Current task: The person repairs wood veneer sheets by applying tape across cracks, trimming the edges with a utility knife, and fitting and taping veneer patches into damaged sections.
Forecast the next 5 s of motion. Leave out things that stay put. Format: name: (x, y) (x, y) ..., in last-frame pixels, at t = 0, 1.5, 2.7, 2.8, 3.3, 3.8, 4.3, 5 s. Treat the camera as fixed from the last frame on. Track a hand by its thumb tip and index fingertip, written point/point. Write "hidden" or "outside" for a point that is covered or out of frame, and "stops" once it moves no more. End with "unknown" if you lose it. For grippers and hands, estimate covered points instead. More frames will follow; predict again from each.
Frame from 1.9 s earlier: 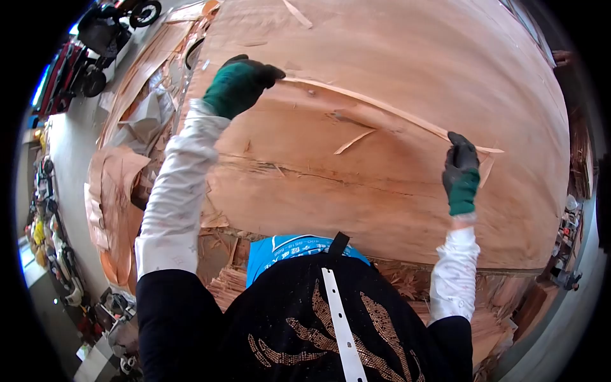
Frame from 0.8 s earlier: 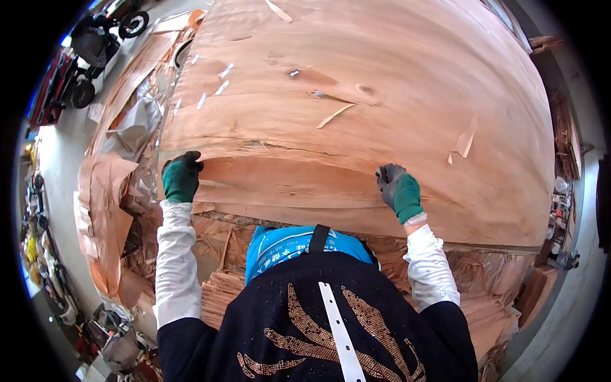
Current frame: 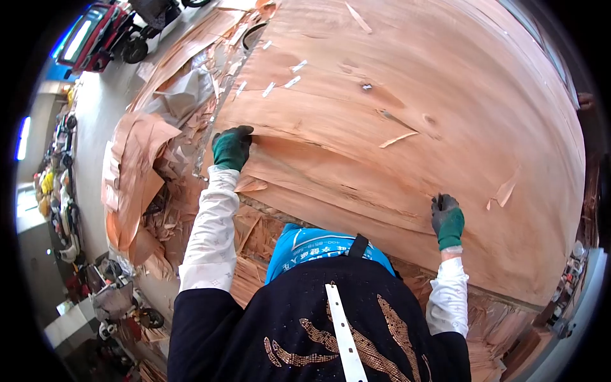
long wood veneer strip: (339, 168) (371, 188) (373, 196) stops
left hand: (247, 138)/(251, 131) (298, 156)/(290, 137) (276, 149)/(275, 122) (277, 154)/(287, 130) (271, 162)/(292, 144) (272, 161)/(291, 143) (272, 161)/(291, 142) (324, 163)/(315, 141)
right hand: (435, 200)/(439, 202) (446, 206)/(447, 198) (297, 150)/(295, 148) (313, 159)/(310, 156) (410, 203)/(407, 197) (334, 139)/(319, 135) (333, 141)/(325, 138) (321, 155)/(322, 145)

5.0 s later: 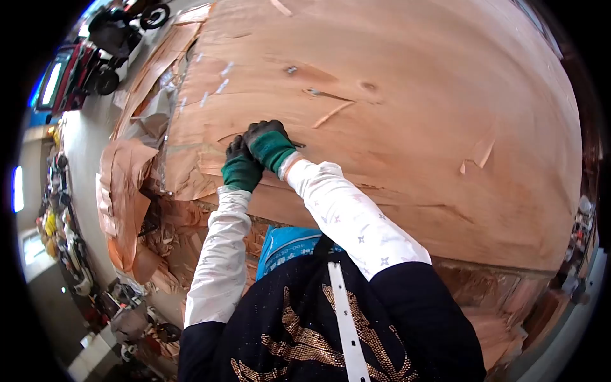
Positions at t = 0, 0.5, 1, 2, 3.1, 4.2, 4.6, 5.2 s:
long wood veneer strip: (358, 189) (358, 189) (358, 189) (365, 40) (498, 217) stops
black utility knife: (297, 144) (430, 197) (396, 181) (315, 150) stops
white perforated tape strip: (347, 322) (347, 322) (347, 322) (347, 322) (357, 205) (243, 157) (263, 136) (211, 138)
left hand: (262, 156)/(249, 137) (262, 156)/(246, 139) (263, 155)/(245, 138) (121, 244)/(120, 215) (389, 190)/(382, 187) (235, 165)/(238, 162) (256, 141)/(258, 139) (210, 145)/(214, 142)
right hand: (254, 149)/(254, 139) (396, 183)/(390, 174) (354, 176)/(342, 164) (470, 98)/(471, 99) (397, 197)/(395, 177) (298, 162)/(293, 156) (290, 130)/(278, 111) (268, 147)/(263, 134)

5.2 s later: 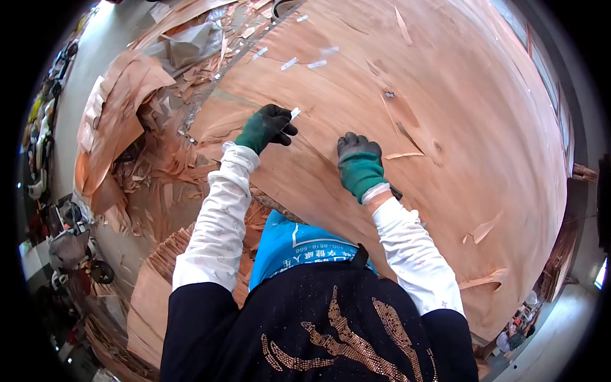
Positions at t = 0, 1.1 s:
left hand: (287, 118)/(290, 117) (239, 145)/(240, 142)
right hand: (343, 154)/(341, 138) (324, 162)/(324, 149)

